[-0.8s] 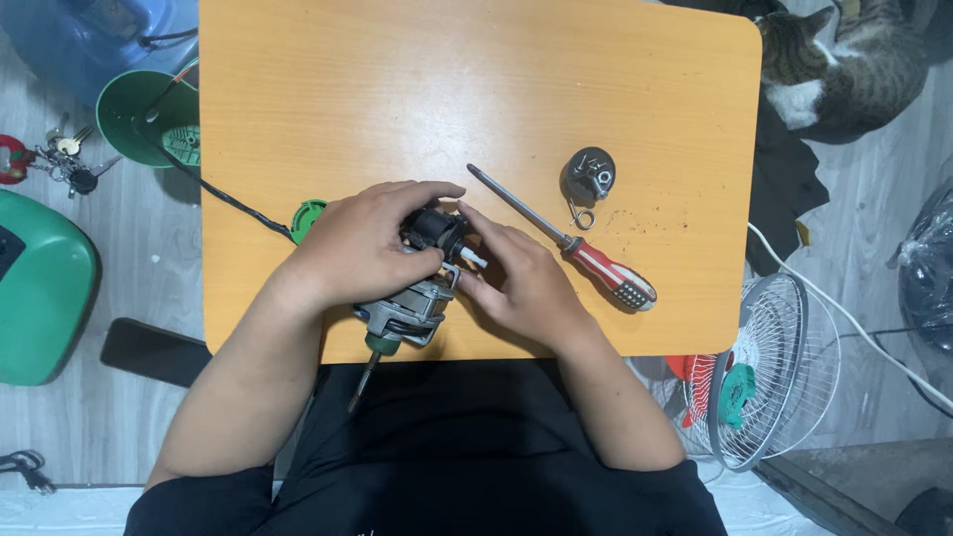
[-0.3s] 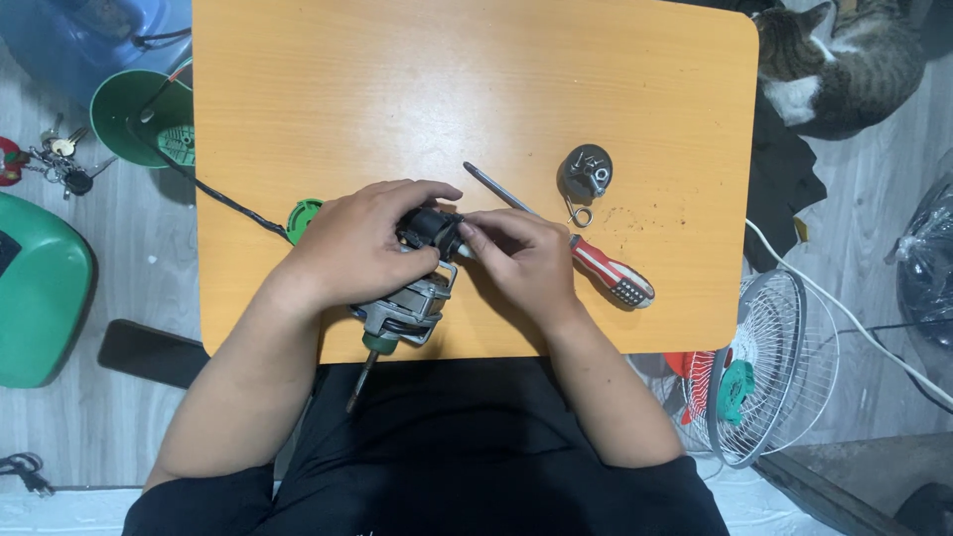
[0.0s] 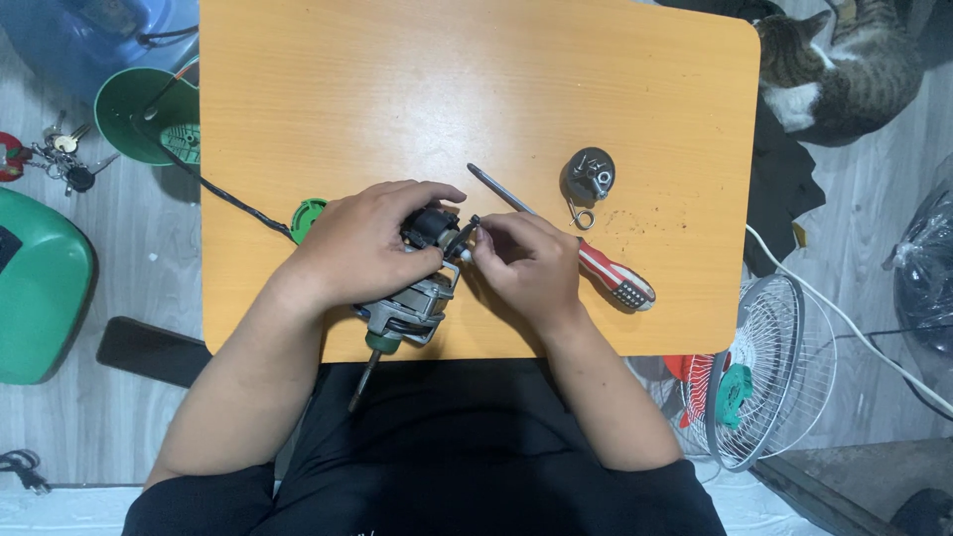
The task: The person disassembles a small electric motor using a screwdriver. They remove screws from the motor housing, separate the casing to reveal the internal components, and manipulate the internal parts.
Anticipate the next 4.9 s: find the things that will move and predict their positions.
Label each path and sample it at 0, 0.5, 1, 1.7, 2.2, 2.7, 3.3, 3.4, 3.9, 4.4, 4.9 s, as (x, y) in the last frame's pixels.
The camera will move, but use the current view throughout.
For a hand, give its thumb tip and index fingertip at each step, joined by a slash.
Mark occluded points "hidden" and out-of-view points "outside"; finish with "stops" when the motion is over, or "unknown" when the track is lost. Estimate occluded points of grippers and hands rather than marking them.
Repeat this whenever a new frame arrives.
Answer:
black plastic gearbox cover: (463, 238) (470, 246) (471, 246) (471, 247) (468, 245) (470, 246) (480, 256) (480, 256) (483, 245) stops
left hand: (430, 264)/(455, 202) (451, 261)/(461, 221) (453, 261)/(465, 235) (454, 259)/(463, 230) (448, 262)/(459, 236) (452, 262)/(461, 233) (455, 255)/(468, 229) (450, 253)/(467, 230) (445, 250)/(468, 225) (441, 248)/(468, 211) (437, 244)/(468, 183)
right hand: (478, 229)/(476, 222) (475, 237)/(475, 231) (480, 247)/(483, 245) (479, 240)/(481, 236) (478, 244)/(480, 236) (487, 250)/(489, 240) (620, 186)/(623, 171) (622, 178)/(623, 161) (480, 284)/(486, 220) (480, 268)/(477, 232) (463, 265)/(462, 229)

